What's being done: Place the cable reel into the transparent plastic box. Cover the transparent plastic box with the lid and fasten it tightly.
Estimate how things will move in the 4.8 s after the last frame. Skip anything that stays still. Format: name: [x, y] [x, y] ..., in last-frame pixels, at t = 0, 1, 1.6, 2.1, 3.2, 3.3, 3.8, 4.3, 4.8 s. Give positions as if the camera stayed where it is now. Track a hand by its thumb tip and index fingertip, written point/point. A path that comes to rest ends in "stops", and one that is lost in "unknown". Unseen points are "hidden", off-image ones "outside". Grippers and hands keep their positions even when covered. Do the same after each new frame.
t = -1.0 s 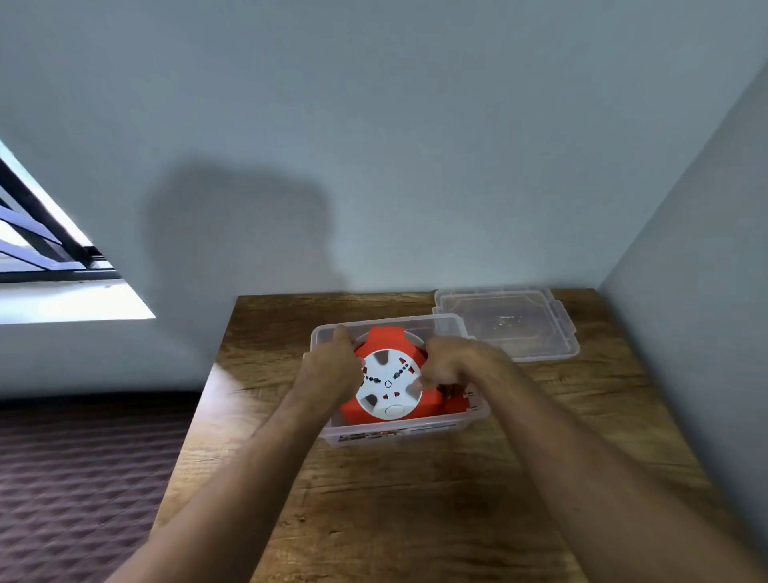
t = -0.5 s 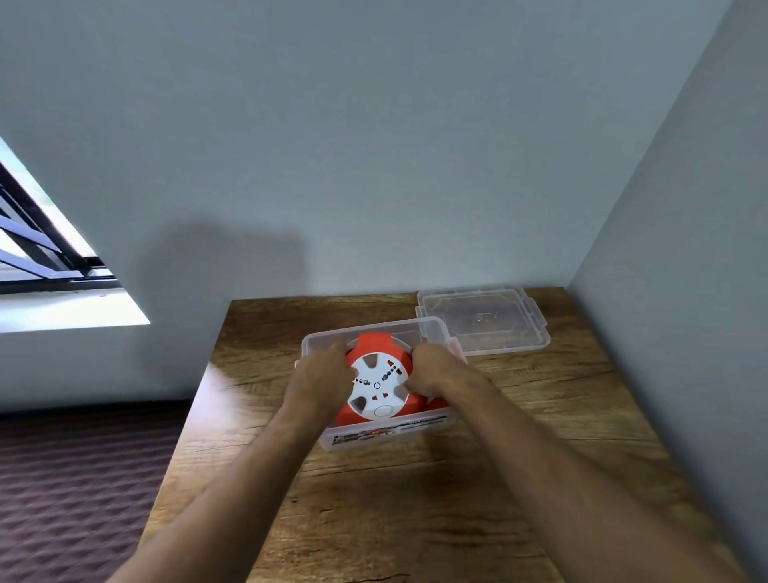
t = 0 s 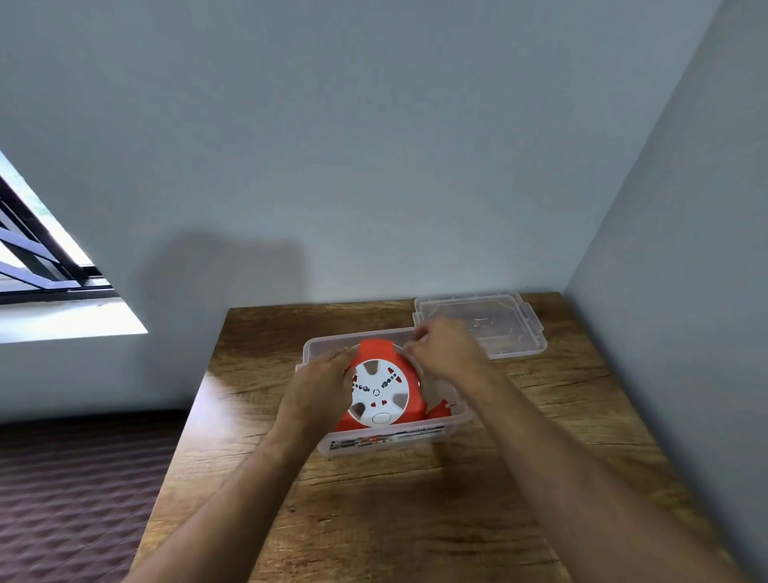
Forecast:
transparent plastic lid: [480, 326] [484, 316] [422, 252] [391, 352] [383, 379] stops
left hand: [355, 363]/[357, 338] [304, 359]/[312, 337] [299, 361]/[300, 341] [283, 342]/[312, 349] [299, 376]/[308, 367] [300, 373]/[308, 364] [304, 372]/[309, 375] [311, 356]/[307, 373] [311, 356]/[299, 381]
right hand: [406, 344]/[411, 341] [452, 356]/[452, 342] [445, 279]/[456, 285] [451, 376]/[450, 365] [449, 365]/[458, 370] [449, 367]/[454, 373] [443, 369]/[449, 371] [443, 358]/[462, 358] [443, 357]/[464, 354]

